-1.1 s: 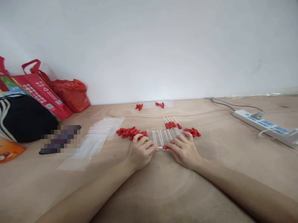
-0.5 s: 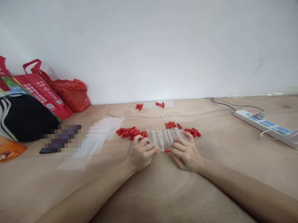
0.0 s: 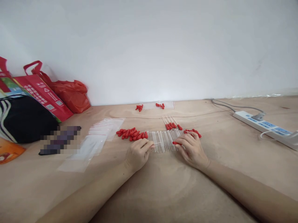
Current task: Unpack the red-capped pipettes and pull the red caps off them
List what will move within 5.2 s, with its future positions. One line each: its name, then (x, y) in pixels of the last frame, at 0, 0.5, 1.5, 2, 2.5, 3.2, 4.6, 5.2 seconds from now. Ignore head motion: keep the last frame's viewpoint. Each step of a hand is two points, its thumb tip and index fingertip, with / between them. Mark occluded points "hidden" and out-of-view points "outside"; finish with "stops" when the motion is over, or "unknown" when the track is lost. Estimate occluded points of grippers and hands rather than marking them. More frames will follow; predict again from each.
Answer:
red rubber pipette cap: (176, 143) (191, 124) (194, 129) hidden hidden hidden hidden hidden
clear glass pipette tube: (157, 144) (147, 137) hidden hidden hidden hidden hidden hidden
red rubber pipette cap: (180, 127) (180, 127) (180, 127) (180, 127) (180, 128) (169, 150) (197, 123) (195, 129)
clear glass pipette tube: (175, 121) (175, 121) (175, 121) (175, 121) (175, 121) (161, 150) (154, 135) (167, 136)
left hand: (152, 145)/(154, 145) (145, 136)/(148, 137) (157, 149)/(156, 142) (154, 154)/(154, 138) (153, 153)/(151, 136) (160, 150)/(156, 150) (154, 138)/(155, 143) (172, 147)/(168, 145)
right hand: (177, 145)/(175, 144) (193, 125)/(193, 123) (194, 127)/(194, 129) (190, 123)/(190, 126) (177, 126)/(182, 130) (169, 151)/(167, 147) (197, 124)/(198, 124) (191, 126)/(195, 128)

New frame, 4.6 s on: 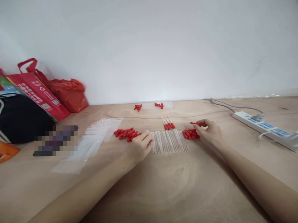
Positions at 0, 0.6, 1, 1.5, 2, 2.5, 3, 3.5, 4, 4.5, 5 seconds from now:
red rubber pipette cap: (196, 123) (193, 129) (191, 131) hidden hidden hidden hidden hidden hidden hidden hidden
clear glass pipette tube: (152, 136) (164, 137) hidden hidden hidden hidden hidden hidden hidden hidden hidden
red rubber pipette cap: (173, 126) (173, 126) (173, 126) (173, 126) (179, 126) (169, 146) (165, 152) (182, 129) (186, 123) (185, 124) hidden
clear glass pipette tube: (169, 120) (169, 120) (169, 120) (169, 120) (175, 120) (160, 145) (158, 152) (150, 138) (161, 133) hidden hidden
left hand: (152, 139)/(153, 144) (170, 148)/(166, 146) (169, 158)/(164, 143) (154, 149)/(153, 142) (153, 148)/(152, 143) (154, 147)/(158, 140) (155, 151)/(155, 151) (147, 144)/(151, 139) (160, 138)/(160, 141) (173, 151)/(165, 148) (172, 158)/(165, 143)
right hand: (196, 125)/(197, 124) (190, 127)/(193, 129) (188, 128)/(192, 129) (175, 122)/(177, 123) (177, 123)/(180, 126) (169, 146)/(172, 149) (167, 152)/(165, 151) (184, 130)/(182, 129) (183, 124)/(186, 126) (182, 123)/(184, 127) (168, 125)/(173, 127)

